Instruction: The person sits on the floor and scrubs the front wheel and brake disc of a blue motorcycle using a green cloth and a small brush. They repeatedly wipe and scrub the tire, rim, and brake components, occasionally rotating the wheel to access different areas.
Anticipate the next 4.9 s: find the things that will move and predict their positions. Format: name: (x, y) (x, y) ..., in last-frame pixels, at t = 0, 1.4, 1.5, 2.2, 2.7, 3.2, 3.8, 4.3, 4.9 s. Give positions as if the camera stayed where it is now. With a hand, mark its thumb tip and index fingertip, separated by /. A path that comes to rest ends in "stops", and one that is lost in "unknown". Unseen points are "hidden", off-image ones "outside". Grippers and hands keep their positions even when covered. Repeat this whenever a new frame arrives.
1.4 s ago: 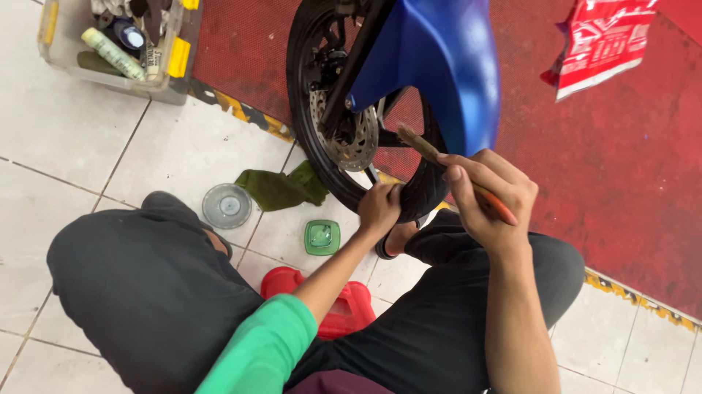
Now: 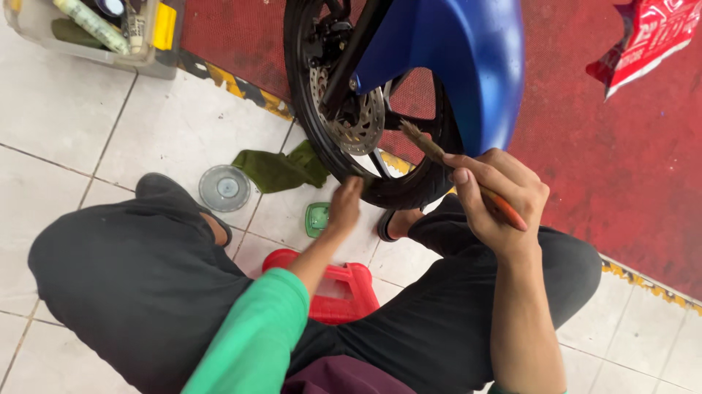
small brush with orange handle: (465, 175) (467, 186) (466, 183) (454, 189) (445, 188) (446, 177) (450, 175) (448, 178) (495, 170)
round dark green scrubbing pad: (358, 182) (314, 144) (313, 146) (313, 152) (310, 134) (335, 165) (362, 177) (364, 154) (356, 154)
left hand: (354, 193)/(364, 175) (330, 167)/(329, 139) (334, 174)/(330, 145) (335, 168)/(325, 140) (332, 142)/(324, 123) (356, 176)/(353, 165) (362, 186)/(369, 171) (382, 143)/(363, 129) (374, 153)/(360, 142)
right hand: (460, 163)/(452, 156) (460, 174)/(453, 166) (458, 173)/(451, 164) (448, 176)/(441, 165) (445, 175)/(435, 164) (442, 167)/(433, 161) (444, 162)/(435, 157) (441, 169)/(439, 163) (490, 153)/(484, 145)

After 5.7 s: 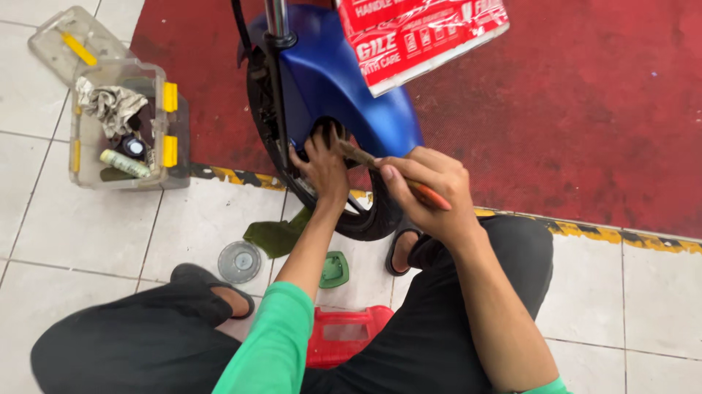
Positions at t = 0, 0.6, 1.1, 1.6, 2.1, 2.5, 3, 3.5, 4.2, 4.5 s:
small brush with orange handle: (395, 175) (362, 172) (334, 264) (340, 275) (333, 233) (339, 159) (330, 138) (329, 136) (343, 158) (332, 148)
round dark green scrubbing pad: (326, 134) (303, 181) (307, 179) (307, 171) (275, 183) (260, 179) (286, 163) (275, 170) (268, 176) (271, 176)
left hand: (336, 153)/(328, 127) (317, 198)/(313, 189) (301, 176)/(299, 181) (303, 170)/(306, 177) (265, 184)/(270, 177) (249, 179)/(252, 173) (280, 162)/(282, 165) (267, 169)/(272, 164) (260, 177)/(264, 173) (263, 178)/(266, 173)
right hand: (385, 166)/(381, 163) (354, 172)/(358, 166) (321, 259)/(331, 260) (328, 276)/(334, 270) (324, 229)/(328, 226) (331, 158)/(338, 145) (324, 138)/(329, 142) (320, 135)/(327, 140) (342, 162)/(343, 157) (323, 146)/(327, 138)

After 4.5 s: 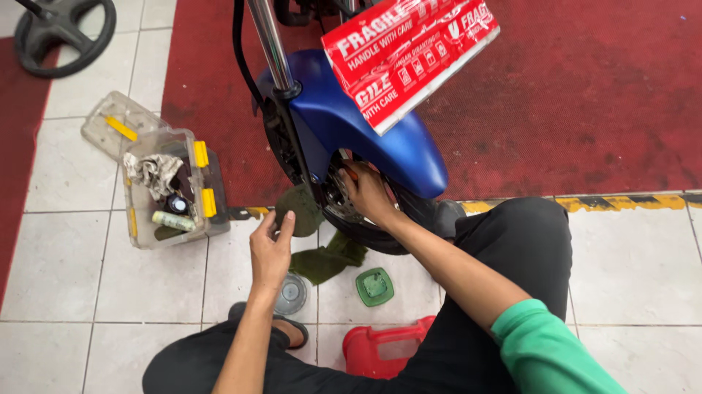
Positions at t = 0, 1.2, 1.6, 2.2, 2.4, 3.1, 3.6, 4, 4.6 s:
small brush with orange handle: (350, 172) (353, 186) (352, 200) (330, 181) (336, 172) (384, 192) (369, 197) (405, 243) (399, 250)
round dark green scrubbing pad: (298, 210) (299, 215) (281, 232) (296, 220) (299, 218) (307, 217) (311, 213) (357, 165) hidden
left hand: (291, 214)/(294, 208) (293, 219)/(294, 212) (274, 235)/(275, 231) (290, 222)/(288, 215) (295, 219)/(293, 213) (306, 221)/(301, 207) (309, 216)/(304, 204) (364, 188)/(350, 169) (371, 191)/(362, 185)
right hand: (341, 172)/(343, 163) (349, 188)/(351, 183) (350, 201)/(350, 192) (326, 181)/(326, 168) (327, 187)/(328, 167) (382, 194)/(383, 188) (365, 201)/(368, 196) (400, 247)/(413, 247) (396, 251)/(411, 254)

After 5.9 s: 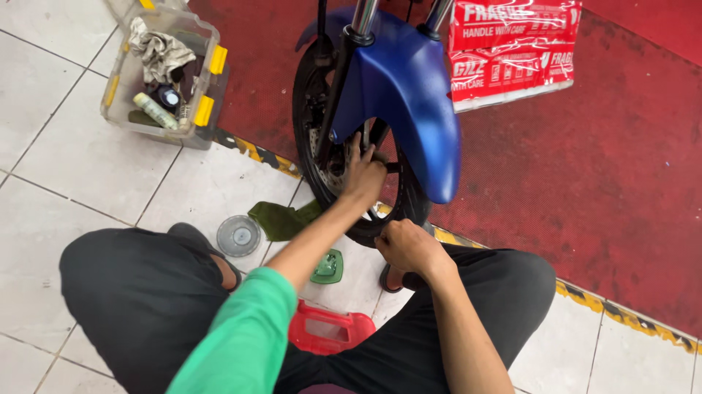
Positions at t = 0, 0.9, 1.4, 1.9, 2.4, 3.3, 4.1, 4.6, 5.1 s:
round dark green scrubbing pad: hidden (349, 176) (354, 180) (358, 176) (357, 173) (342, 176) (317, 199) (350, 180) (348, 177)
left hand: (374, 175)/(376, 180) (339, 193)/(339, 181) (362, 174)/(358, 171) (367, 169)/(367, 172) (351, 170)/(356, 172) (345, 186)/(342, 170) (321, 185)/(313, 185) (357, 181)/(353, 176) (358, 174)/(353, 167)

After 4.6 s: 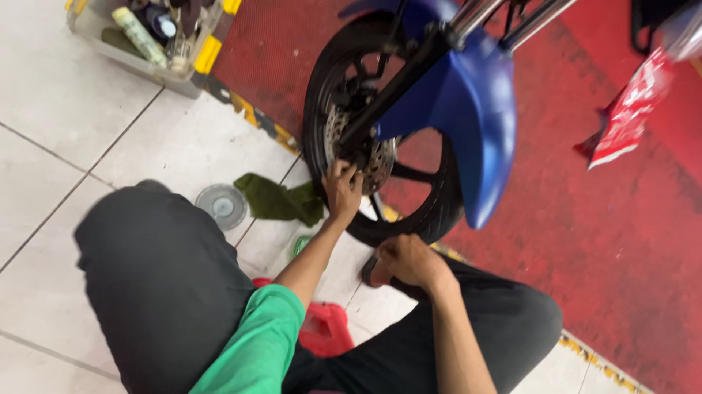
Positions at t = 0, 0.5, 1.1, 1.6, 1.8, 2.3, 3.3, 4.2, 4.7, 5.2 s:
small brush with orange handle: (384, 252) (382, 251) (380, 252) (402, 258) (421, 264) (415, 257) (416, 263) (406, 260) stops
round dark green scrubbing pad: (353, 167) (353, 164) (355, 164) (353, 207) (350, 210) (350, 202) (355, 202) (358, 198) (352, 202) (351, 199)
left hand: (361, 170)/(357, 163) (364, 164)/(360, 154) (362, 171)/(357, 163) (350, 203)/(343, 202) (343, 208)/(343, 206) (356, 194)/(347, 193) (368, 201)/(350, 183) (376, 191)/(361, 170) (375, 203)/(362, 179) (358, 187)/(358, 183)
right hand: (381, 253)/(379, 250) (379, 252)/(380, 251) (378, 251)/(379, 250) (408, 261)/(402, 252) (423, 265)/(423, 262) (411, 260)/(411, 260) (413, 265)/(410, 266) (405, 266)/(400, 261) (404, 265)/(402, 258) (400, 272)/(403, 273)

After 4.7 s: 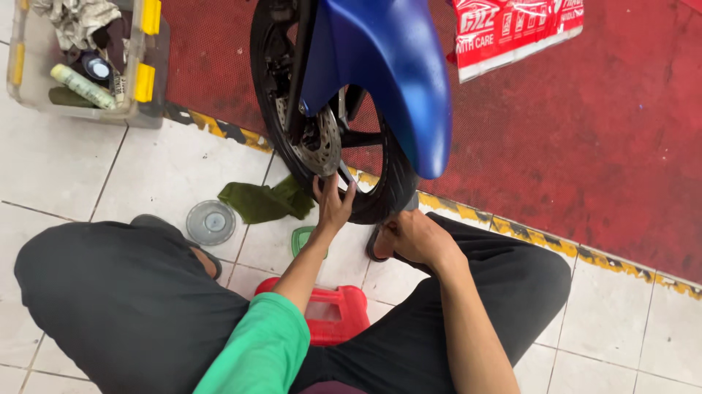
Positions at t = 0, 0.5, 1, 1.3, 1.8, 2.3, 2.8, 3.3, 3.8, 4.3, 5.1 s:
small brush with orange handle: (391, 227) (387, 227) (377, 231) (382, 233) (378, 230) (385, 221) (385, 216) (384, 217) (387, 224) (378, 219) (406, 181)
round dark green scrubbing pad: (333, 184) (336, 181) (342, 185) (343, 191) (344, 189) (353, 193) (353, 185) (357, 186) (347, 183) (354, 192) (349, 189)
left hand: (356, 178)/(338, 158) (338, 166)/(339, 162) (351, 167)/(348, 166) (356, 181)/(352, 179) (354, 192)/(352, 191) (365, 182)/(356, 190) (364, 190)/(355, 193) (368, 194)/(361, 189) (356, 176)/(352, 182) (362, 197)/(352, 187) (353, 200)/(357, 190)
right hand: (388, 233)/(388, 226) (386, 241)/(391, 241) (374, 239)/(378, 239) (376, 238)/(377, 241) (373, 237)/(380, 238) (381, 226)/(385, 222) (383, 215)/(386, 209) (383, 217)/(383, 211) (385, 225)/(384, 217) (374, 223)/(373, 215) (407, 183)/(404, 172)

